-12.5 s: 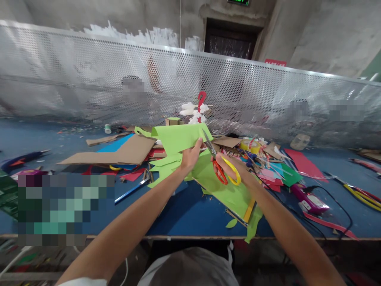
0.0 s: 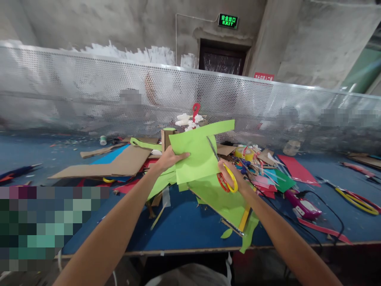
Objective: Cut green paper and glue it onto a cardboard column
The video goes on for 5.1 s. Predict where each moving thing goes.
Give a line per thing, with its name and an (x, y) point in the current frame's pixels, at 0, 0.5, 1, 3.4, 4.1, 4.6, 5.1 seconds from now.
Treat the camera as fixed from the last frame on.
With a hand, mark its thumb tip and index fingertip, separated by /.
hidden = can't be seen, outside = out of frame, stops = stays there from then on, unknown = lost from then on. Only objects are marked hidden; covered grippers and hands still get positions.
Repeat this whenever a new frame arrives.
light green paper sheet: (195, 155) (193, 153) (182, 158) (210, 167) (208, 166) (208, 167) (212, 165)
scissors with yellow and red handles: (222, 168) (223, 168) (245, 160) hidden (239, 156) (237, 157) (232, 159)
left hand: (190, 155)/(190, 146) (188, 152)/(187, 145) (181, 154)/(180, 151) (209, 181)/(201, 177) (206, 170)/(199, 172) (203, 170)/(198, 171) (214, 173)/(210, 167)
right hand: (214, 163)/(214, 166) (216, 163)/(221, 171) (240, 160)/(237, 156) unknown

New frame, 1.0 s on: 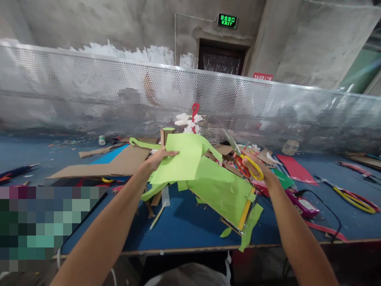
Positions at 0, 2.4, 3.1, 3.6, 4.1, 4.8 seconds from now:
light green paper sheet: (182, 157) (209, 167) (208, 166) (208, 166) (212, 164) (207, 166)
scissors with yellow and red handles: (244, 160) hidden (238, 156) (236, 157) (231, 159) (245, 176)
left hand: (180, 154)/(179, 150) (209, 181)/(201, 177) (205, 170)/(199, 172) (202, 170)/(197, 171) (213, 172)/(209, 167) (204, 164)/(203, 161)

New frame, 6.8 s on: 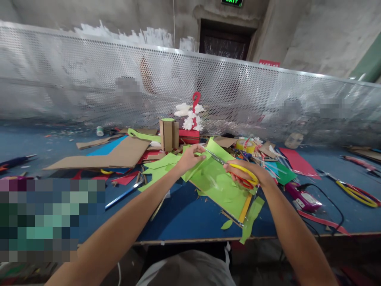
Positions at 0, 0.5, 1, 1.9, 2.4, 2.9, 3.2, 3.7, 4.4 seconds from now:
light green paper sheet: (208, 157) (208, 157) (202, 157) (200, 159) stops
scissors with yellow and red handles: (235, 168) (235, 168) (243, 173) (229, 166) stops
left hand: (206, 156)/(203, 152) (205, 157)/(202, 152) (201, 151)/(199, 149) stops
right hand: (222, 168)/(233, 174) (221, 169)/(229, 176) (231, 177)/(239, 177) (218, 167)/(222, 169) stops

